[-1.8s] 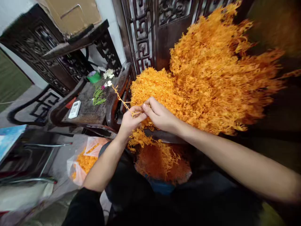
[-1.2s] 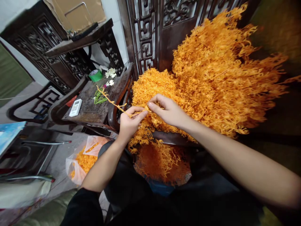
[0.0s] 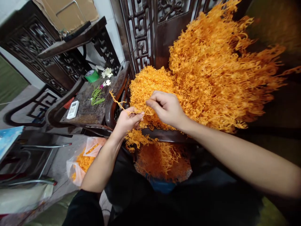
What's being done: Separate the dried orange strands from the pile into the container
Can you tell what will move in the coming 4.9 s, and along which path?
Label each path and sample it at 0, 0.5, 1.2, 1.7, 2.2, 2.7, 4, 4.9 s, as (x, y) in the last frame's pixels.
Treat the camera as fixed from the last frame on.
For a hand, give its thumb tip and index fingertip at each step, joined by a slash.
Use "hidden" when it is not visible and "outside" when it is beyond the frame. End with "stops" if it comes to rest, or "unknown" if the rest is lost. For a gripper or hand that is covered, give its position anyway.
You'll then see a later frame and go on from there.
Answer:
dried orange branching sprig: (133, 122) (134, 124) (138, 120) (133, 120) (134, 120) (139, 115) (143, 117) (147, 118)
left hand: (147, 112)/(140, 113) (145, 112)/(138, 114) (147, 106)/(142, 108) (133, 97)/(128, 101) (136, 97)/(134, 101) (138, 94)/(139, 97) (146, 104)/(144, 101) (158, 117)/(154, 119)
right hand: (145, 103)/(151, 111) (161, 97)/(159, 92) (154, 97)/(155, 99) (155, 125)/(160, 127) unknown

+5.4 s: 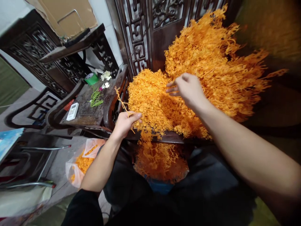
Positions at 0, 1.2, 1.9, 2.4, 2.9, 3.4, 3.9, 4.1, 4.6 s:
dried orange branching sprig: (137, 126) (135, 125) (139, 124) (135, 125) (133, 122) (134, 121) (138, 120) (140, 119) (136, 120)
left hand: (144, 113)/(142, 117) (142, 118)/(137, 125) (147, 119)/(141, 126) (141, 117)/(137, 123) (136, 116)/(133, 120) (134, 112)/(134, 116) (135, 110)/(134, 114) (139, 112)/(137, 117) (135, 108)/(134, 109)
right hand: (169, 83)/(171, 85) (160, 89)/(164, 82) (146, 110)/(147, 108) (152, 99)/(156, 94) (157, 99)/(155, 86) (151, 108)/(154, 103) (147, 111)/(154, 106) (143, 116)/(148, 111) (140, 125)/(139, 114)

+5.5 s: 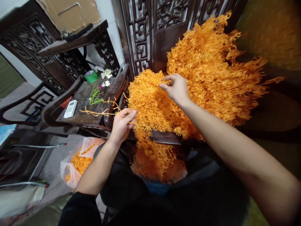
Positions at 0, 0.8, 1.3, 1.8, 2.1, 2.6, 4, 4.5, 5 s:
dried orange branching sprig: (136, 123) (139, 124) (140, 122) (143, 123) (142, 121) (138, 118) (132, 117) (130, 124) (129, 118)
left hand: (137, 111)/(134, 114) (138, 110)/(138, 112) (132, 105)/(138, 101) (142, 112)/(144, 109) (140, 111)/(138, 111) (145, 116)/(140, 114) unknown
right hand: (160, 87)/(162, 82) (162, 96)/(160, 93) (141, 127)/(140, 126) (141, 123)/(140, 120) (142, 117)/(141, 112) (143, 116)/(140, 114) (142, 118)/(137, 120) (146, 127)/(140, 126) (151, 153)/(149, 161)

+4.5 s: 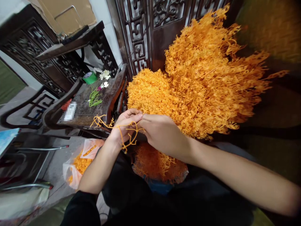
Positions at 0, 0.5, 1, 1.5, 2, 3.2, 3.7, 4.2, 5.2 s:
dried orange branching sprig: (128, 126) (126, 119) (139, 117) (137, 125) (140, 130) (137, 134) (139, 134) (137, 145) (145, 137)
left hand: (142, 114)/(138, 114) (130, 110)/(122, 112) (133, 120)/(131, 108) (138, 120)/(138, 116) (142, 129)/(139, 123) (144, 122)/(141, 116) (146, 121)/(145, 125) (143, 129)/(142, 133) (146, 121)/(144, 123)
right hand: (144, 127)/(138, 127) (149, 155)/(147, 163) (164, 94)/(164, 92) (159, 86)/(150, 98) (142, 92)/(151, 100) unknown

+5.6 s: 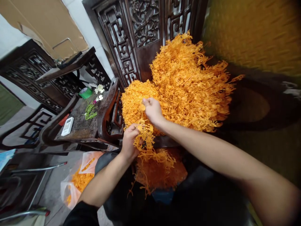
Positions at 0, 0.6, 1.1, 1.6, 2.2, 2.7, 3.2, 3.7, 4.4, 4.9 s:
dried orange branching sprig: (143, 141) (130, 141) (130, 136) (129, 135) (135, 132) (133, 129) (142, 134) (140, 133) (140, 138) (134, 146)
left hand: (144, 130)/(141, 133) (129, 125)/(128, 128) (130, 122)/(130, 124) (128, 124)/(128, 127) (134, 121)/(132, 125) (127, 120)/(127, 122) (136, 126)/(138, 122) (134, 126)/(133, 128) (141, 129)/(136, 134) (141, 133)/(133, 139)
right hand: (143, 95)/(149, 102) (151, 97)/(150, 96) (132, 104)/(136, 112) (138, 105)/(138, 107) (135, 115)/(138, 118) (148, 98)/(146, 98) (134, 120)/(136, 124) (163, 77)/(168, 88) (138, 99)/(146, 106) (149, 92)/(151, 94)

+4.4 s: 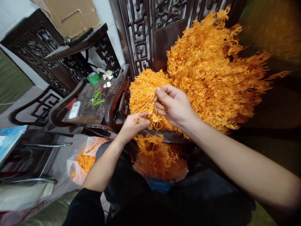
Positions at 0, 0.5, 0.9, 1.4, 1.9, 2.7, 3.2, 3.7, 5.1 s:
dried orange branching sprig: (150, 129) (141, 136) (143, 139) (141, 135) (140, 130) (140, 131) (139, 140) (135, 140) (119, 121)
left hand: (151, 119)/(144, 125) (150, 124)/(140, 130) (152, 131)/(142, 134) (150, 125)/(140, 130) (148, 124)/(138, 127) (146, 120)/(138, 125) (150, 132)/(141, 135) (141, 121)/(136, 127) (121, 114)/(118, 119)
right hand: (156, 85)/(160, 95) (166, 80)/(167, 83) (150, 86)/(154, 91) (140, 116)/(141, 107) (155, 91)/(155, 98) (151, 117)/(145, 117) (150, 119)/(145, 122) (158, 69)/(157, 71) (280, 54)/(289, 55)

